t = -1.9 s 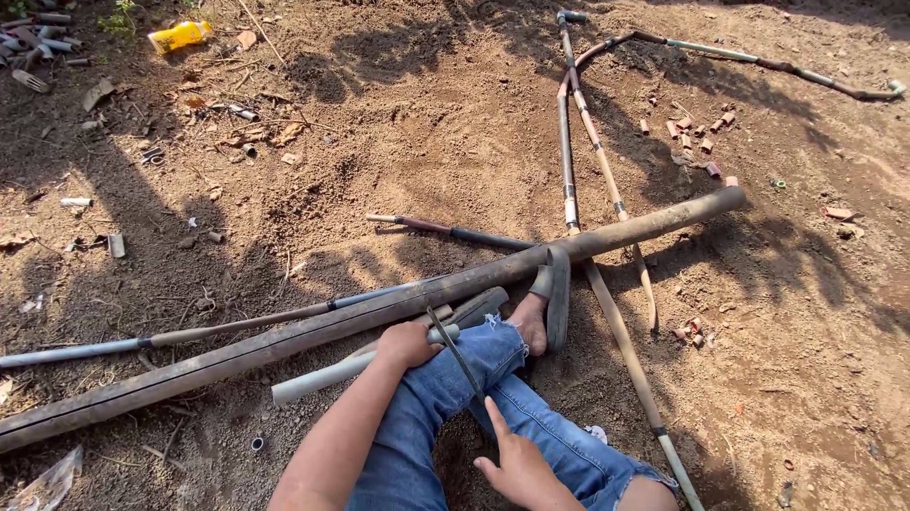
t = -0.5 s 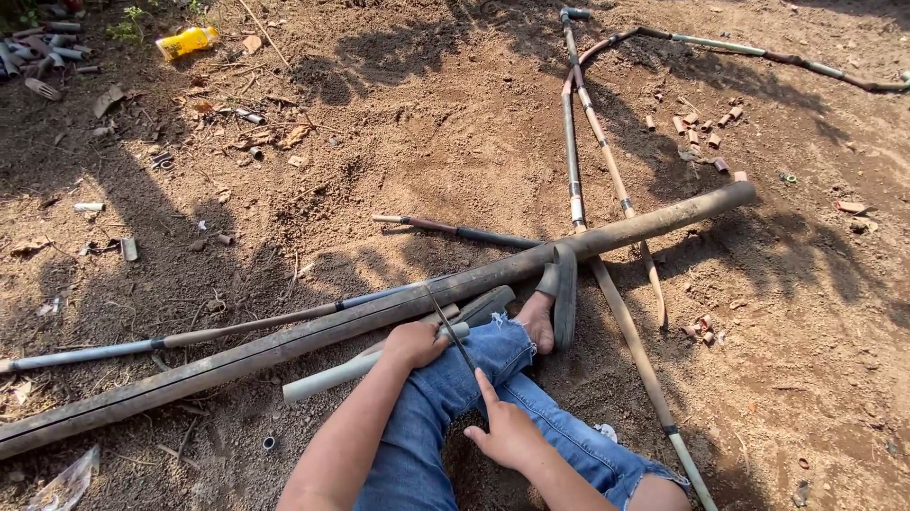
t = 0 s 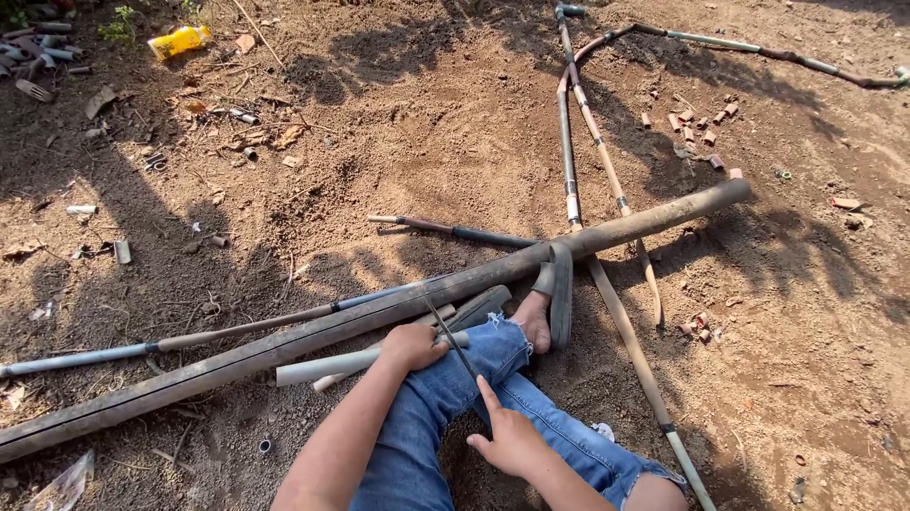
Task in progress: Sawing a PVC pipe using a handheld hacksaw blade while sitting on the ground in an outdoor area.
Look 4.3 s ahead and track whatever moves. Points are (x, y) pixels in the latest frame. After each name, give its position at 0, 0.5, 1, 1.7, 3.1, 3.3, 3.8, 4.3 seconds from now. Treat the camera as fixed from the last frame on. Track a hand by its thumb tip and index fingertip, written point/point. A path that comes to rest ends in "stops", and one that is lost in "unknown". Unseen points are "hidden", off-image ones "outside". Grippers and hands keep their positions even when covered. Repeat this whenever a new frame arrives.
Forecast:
right hand: (476, 438)/(484, 374) (487, 461)/(499, 394) (488, 459)/(498, 393) (485, 447)/(495, 387) (480, 424)/(488, 363) (478, 442)/(488, 377) (471, 437)/(480, 373) (474, 426)/(481, 364)

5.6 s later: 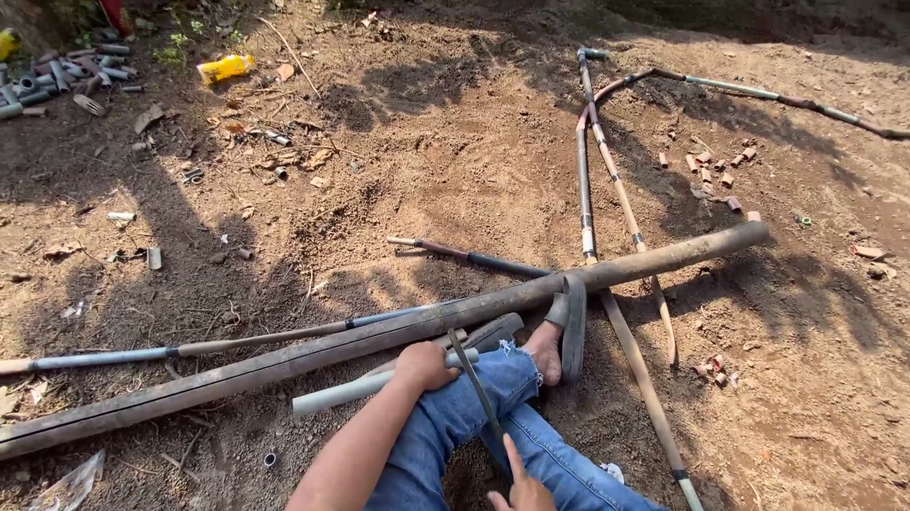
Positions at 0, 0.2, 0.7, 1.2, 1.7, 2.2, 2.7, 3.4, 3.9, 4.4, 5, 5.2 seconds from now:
handheld hacksaw: (482, 395) (478, 385) (478, 403) (473, 394) (463, 373) (468, 380) (479, 399) (472, 390) (486, 423) (481, 398) (475, 404) (472, 394)
right hand: (489, 490)/(509, 431) (493, 480)/(506, 418) (503, 497)/(507, 444) (495, 494)/(500, 431) (488, 466)/(490, 403) (489, 477)/(493, 412) (499, 500)/(509, 433) (493, 486)/(498, 422) (508, 493)/(510, 455) (503, 478)/(506, 436) (495, 492)/(499, 440) (486, 486)/(495, 428)

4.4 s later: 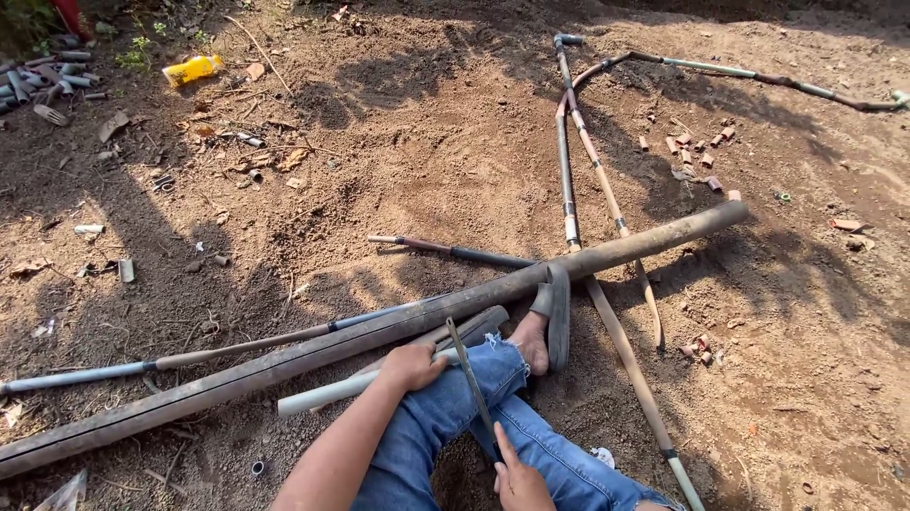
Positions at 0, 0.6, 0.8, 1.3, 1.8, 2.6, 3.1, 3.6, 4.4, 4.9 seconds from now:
right hand: (499, 466)/(501, 424) (492, 479)/(494, 428) (482, 474)/(490, 417) (476, 462)/(487, 406) (474, 460)/(486, 402) (480, 478)/(497, 416) (494, 464)/(502, 412) (497, 469)/(501, 415) (494, 472)/(499, 415) (507, 460)/(504, 411)

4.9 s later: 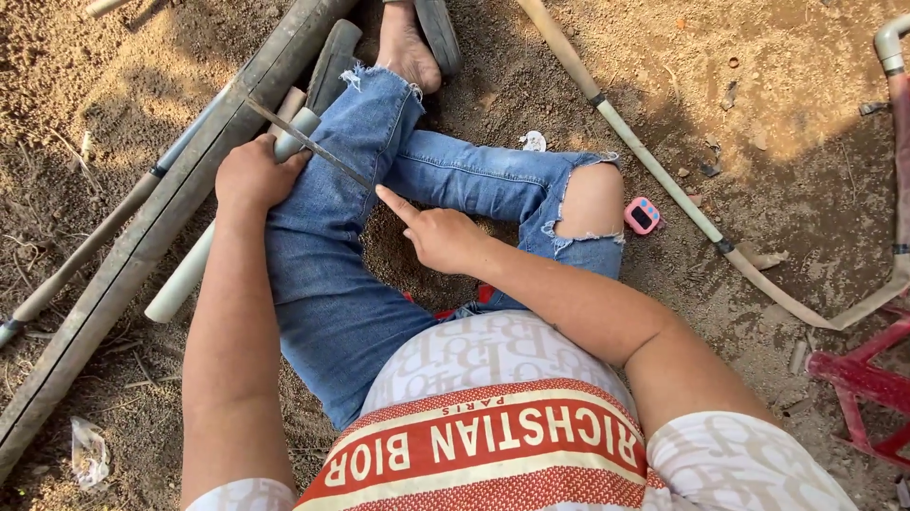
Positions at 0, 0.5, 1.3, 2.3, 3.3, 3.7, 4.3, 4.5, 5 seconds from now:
short light gray PVC pipe: (216, 230) (227, 230) (242, 229) (223, 234) (231, 230) stops
handheld hacksaw: (324, 153) (331, 166) (320, 165) (312, 174) (336, 184) (318, 170) (329, 179) (320, 171) (333, 182)
left hand: (305, 160)/(278, 149) (308, 164)/(283, 158) (314, 176)/(294, 174) (297, 180)/(280, 178) (301, 172)/(284, 175) stops
right hand: (409, 227)/(382, 181) (414, 232)/(384, 192) (390, 230)/(360, 180) (380, 254)/(353, 189) (405, 261)/(382, 202) (392, 240)/(367, 192) (400, 264)/(376, 200) (389, 257)/(364, 190) (403, 266)/(379, 199)

